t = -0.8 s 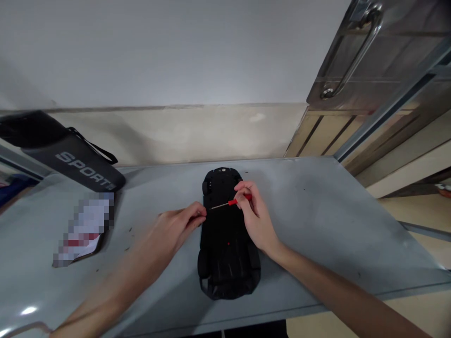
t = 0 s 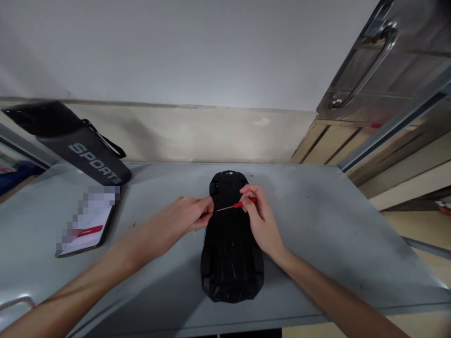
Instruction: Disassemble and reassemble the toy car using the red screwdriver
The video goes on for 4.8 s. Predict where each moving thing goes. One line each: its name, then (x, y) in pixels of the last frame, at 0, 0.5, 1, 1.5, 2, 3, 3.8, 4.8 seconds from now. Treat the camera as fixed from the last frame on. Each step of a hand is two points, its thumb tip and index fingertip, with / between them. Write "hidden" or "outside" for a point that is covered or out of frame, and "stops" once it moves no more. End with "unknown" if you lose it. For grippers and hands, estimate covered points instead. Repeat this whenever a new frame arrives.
red screwdriver: (237, 205) (236, 203) (212, 204) (211, 206) (209, 209) (220, 216) (215, 218) (209, 216)
left hand: (211, 221)/(201, 227) (208, 206)/(211, 204) (208, 226)/(215, 205) (210, 223)/(216, 203) unknown
right hand: (245, 197)/(242, 194) (240, 194)/(239, 194) (209, 200)/(212, 206) (207, 206)/(210, 211) (212, 206)/(206, 214) (219, 212)/(211, 219) (216, 213)/(208, 223) (212, 212)/(203, 219)

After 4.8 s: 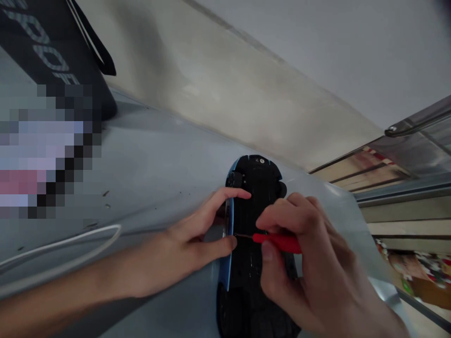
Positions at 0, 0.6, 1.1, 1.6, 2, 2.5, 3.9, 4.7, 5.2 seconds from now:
red screwdriver: (271, 240) (276, 236) (312, 216) (294, 217) (301, 223) (298, 225) (329, 230) (328, 239) (322, 234)
left hand: (242, 238)/(253, 199) (240, 236)/(251, 197) (234, 232)/(246, 198) (231, 260)/(241, 234) (236, 240)/(231, 233) (239, 235)/(224, 238) (236, 200)/(237, 157) (236, 204)/(239, 160) (235, 205)/(241, 161)
right hand: (272, 231)/(260, 244) (266, 227)/(257, 237) (321, 204)/(316, 198) (316, 208)/(299, 206) (323, 215)/(302, 213) (319, 218)/(301, 213) (333, 218)/(324, 233) (336, 227)/(317, 229) (326, 222)/(310, 223)

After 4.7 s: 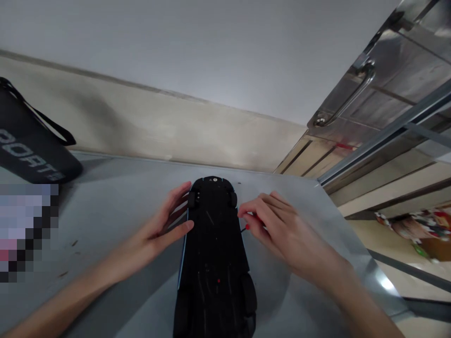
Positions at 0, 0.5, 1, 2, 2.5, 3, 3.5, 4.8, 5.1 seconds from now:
red screwdriver: (248, 226) (247, 224) (252, 222) (257, 221) (254, 221) (256, 223) (258, 221) (272, 201) (271, 204)
left hand: (191, 221)/(191, 184) (190, 222)/(191, 184) (193, 220)/(195, 184) (193, 221)/(197, 185) (194, 221)/(197, 186) (194, 222)/(196, 186) (193, 222)/(196, 185) (232, 247)/(242, 234) (238, 250)/(245, 233)
right hand: (251, 216)/(242, 221) (247, 214)/(239, 218) (252, 214)/(240, 216) (250, 218)/(245, 224) (253, 216)/(246, 223) (252, 218)/(246, 224) (252, 215)/(247, 222) (277, 190)/(275, 190) (274, 195)/(270, 195)

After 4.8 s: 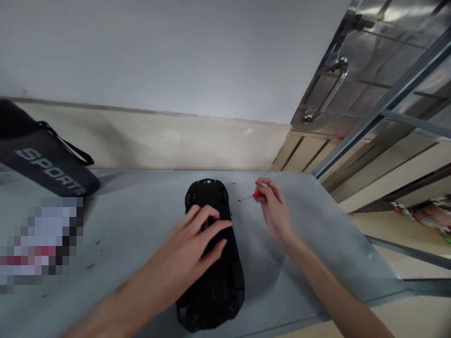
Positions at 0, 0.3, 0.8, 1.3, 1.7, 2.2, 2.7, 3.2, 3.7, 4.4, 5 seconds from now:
red screwdriver: (256, 195) (251, 197) (245, 199) (245, 199) (246, 198) (248, 196) (252, 200) (253, 207) (255, 232) stops
left hand: (220, 236)/(230, 225) (227, 240)/(234, 225) (229, 229)/(230, 229) (233, 226)/(230, 230) (235, 226)/(231, 230) (199, 203)/(193, 205) (174, 219)/(173, 223) (183, 195)/(179, 200) (175, 212)/(174, 212) (184, 219)/(180, 220) (183, 215)/(181, 219)
right hand: (259, 185)/(258, 185) (257, 190)/(256, 191) (253, 193)/(251, 192) (254, 194)/(252, 191) (255, 194)/(252, 191) (258, 192)/(255, 190) (255, 192)/(252, 190) (244, 202)/(240, 202) (242, 216)/(240, 214) (237, 203)/(231, 202) (236, 204)/(230, 204)

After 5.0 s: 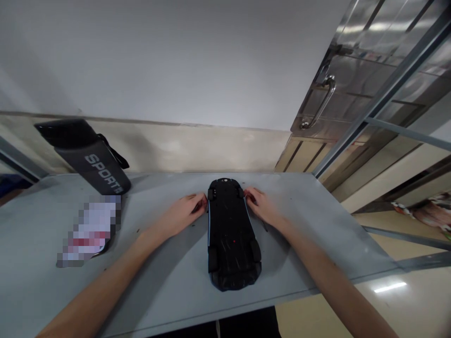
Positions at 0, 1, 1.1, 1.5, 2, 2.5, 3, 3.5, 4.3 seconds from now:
black toy car chassis: (231, 233) (231, 233) (231, 233) (231, 234) (235, 234) (235, 235) (251, 222) (272, 224) (282, 227)
blue toy car body shell: (209, 230) (209, 230) (209, 230) (208, 232) (214, 236) (214, 239) (229, 238) (231, 237) (230, 232)
left hand: (206, 206)/(204, 210) (204, 202)/(204, 205) (204, 200)/(203, 203) (212, 208)/(211, 186) (217, 205)/(215, 182) (217, 208)/(212, 185) (216, 207)/(210, 187) (215, 205)/(210, 187) (212, 205)/(211, 187)
right hand: (248, 199)/(243, 199) (248, 197)/(243, 197) (248, 195)/(243, 194) (208, 194)/(219, 179) (215, 187)/(225, 176) (211, 219)/(221, 188) (246, 197)/(242, 189) (272, 205)/(273, 213) (274, 208)/(260, 210)

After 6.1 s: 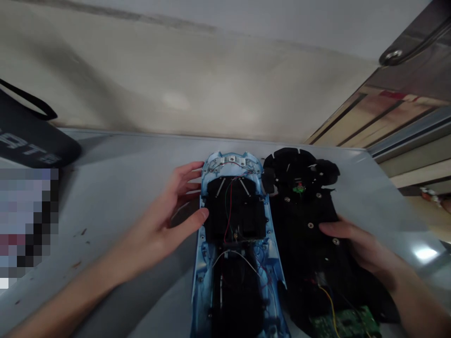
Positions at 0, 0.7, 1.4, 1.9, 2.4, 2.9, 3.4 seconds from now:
black toy car chassis: (317, 244) (315, 232) (310, 232) (309, 232) stops
right hand: (313, 224)/(299, 216) (314, 221)/(301, 221) (312, 219)/(293, 208) unknown

